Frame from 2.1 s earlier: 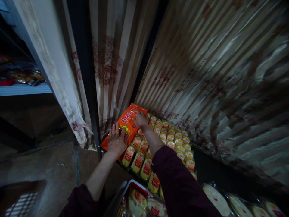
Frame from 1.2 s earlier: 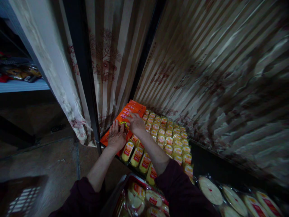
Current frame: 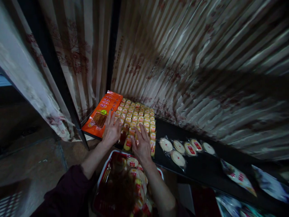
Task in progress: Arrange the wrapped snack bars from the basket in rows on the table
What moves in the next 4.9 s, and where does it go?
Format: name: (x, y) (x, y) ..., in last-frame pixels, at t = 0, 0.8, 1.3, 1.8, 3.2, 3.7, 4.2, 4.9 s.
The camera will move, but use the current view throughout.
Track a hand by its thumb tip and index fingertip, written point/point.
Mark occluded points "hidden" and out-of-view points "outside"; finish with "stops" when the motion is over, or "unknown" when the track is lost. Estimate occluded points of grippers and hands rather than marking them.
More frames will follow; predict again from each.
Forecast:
left hand: (119, 125)/(120, 118) (137, 159)/(140, 145) (143, 156)/(147, 144) (143, 151)/(146, 141) (129, 148)/(128, 137) (124, 147)/(123, 135) (119, 141)/(116, 131) (118, 141)/(116, 131)
right hand: (134, 137)/(135, 128) (149, 146)/(156, 141) (153, 146)/(157, 139) (150, 145)/(155, 139) (154, 151)/(160, 143) (154, 150)/(159, 143) (154, 149)/(158, 142) (151, 149)/(156, 142)

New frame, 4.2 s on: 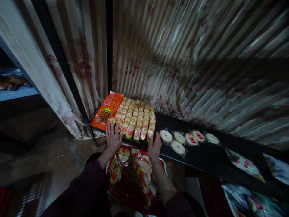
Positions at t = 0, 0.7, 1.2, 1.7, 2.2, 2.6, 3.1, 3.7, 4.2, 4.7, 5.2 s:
yellow wrapped snack bar with red label: hidden hidden hidden hidden hidden (139, 174) (139, 178) (140, 181) (141, 181) (141, 174) (143, 171)
left hand: (121, 132)/(118, 123) (120, 132)/(118, 123) (131, 149)/(132, 138) (131, 147)/(133, 137) (133, 167)/(139, 160) (131, 188)/(135, 175) (132, 198)/(140, 185) (131, 190)/(136, 176) (136, 186)/(139, 178) (138, 181)/(139, 171) (141, 182)/(140, 167)
right hand: (152, 138)/(156, 132) (150, 137)/(155, 132) (147, 142)/(153, 134) (148, 143)/(153, 135) (150, 171)/(153, 162) (144, 181)/(145, 171) (141, 187)/(141, 174) unknown

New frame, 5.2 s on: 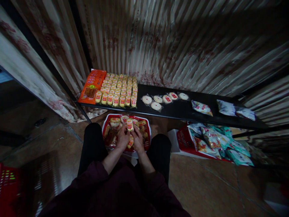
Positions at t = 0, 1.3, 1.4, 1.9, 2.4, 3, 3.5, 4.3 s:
yellow wrapped snack bar with red label: (130, 125) (128, 126) (127, 126) (129, 126) (128, 125) (128, 128) (130, 127) (141, 115)
left hand: (129, 132)/(128, 123) (130, 130)/(130, 126) (129, 130)/(129, 126) (127, 130)/(126, 125) (128, 130)/(128, 128) (126, 130)/(125, 129) (129, 131)/(129, 128) (137, 121)/(139, 116)
right hand: (132, 130)/(132, 125) (134, 130)/(131, 126) (136, 130)/(132, 127) (133, 130)/(132, 127) (131, 131)/(131, 127) (132, 132)/(129, 129) (132, 131)/(131, 129) (142, 120)/(141, 117)

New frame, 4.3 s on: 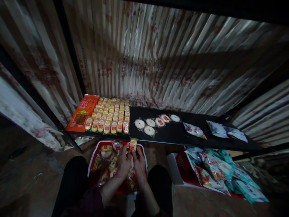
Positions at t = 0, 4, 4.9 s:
yellow wrapped snack bar with red label: (133, 145) (132, 105) (132, 105)
left hand: (129, 153)/(131, 146) (138, 110)/(139, 104) (126, 131)/(128, 121)
right hand: (133, 150)/(133, 146) (136, 106)/(135, 106) (130, 108)/(131, 107)

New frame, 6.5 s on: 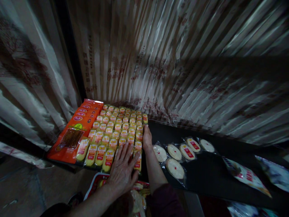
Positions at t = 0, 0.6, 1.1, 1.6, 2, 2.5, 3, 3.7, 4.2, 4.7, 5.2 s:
left hand: (137, 171)/(140, 152) (138, 170)/(140, 151) (137, 169)/(140, 151) (138, 171)/(139, 151) (137, 170)/(139, 152) (118, 165)/(120, 147) (90, 158)/(83, 144) (94, 159)/(89, 144) (105, 165)/(103, 148) (105, 163)/(104, 147) (104, 171)/(104, 155)
right hand: (147, 125)/(141, 124) (145, 122)/(141, 120) (144, 121)/(141, 120) (146, 122)/(141, 120) (155, 131)/(151, 126) (141, 168)/(145, 152) (125, 168)/(135, 153) (124, 165)/(134, 152) (122, 163)/(133, 150) (121, 163)/(130, 150) (125, 175)/(132, 160)

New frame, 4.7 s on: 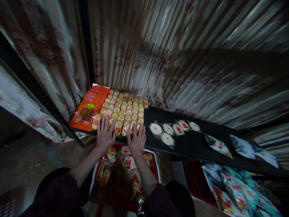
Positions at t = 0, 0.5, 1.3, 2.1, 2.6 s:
yellow wrapped snack bar with red label: hidden hidden (124, 176) (126, 184) (125, 181)
left hand: (116, 131)/(115, 120) (117, 135)/(117, 123) (120, 184)/(122, 170) (124, 182)/(126, 178) (123, 180)/(124, 178)
right hand: (128, 132)/(135, 124) (132, 139)/(137, 129) (133, 183)/(133, 171) (134, 185)/(138, 168) (132, 181)/(134, 167)

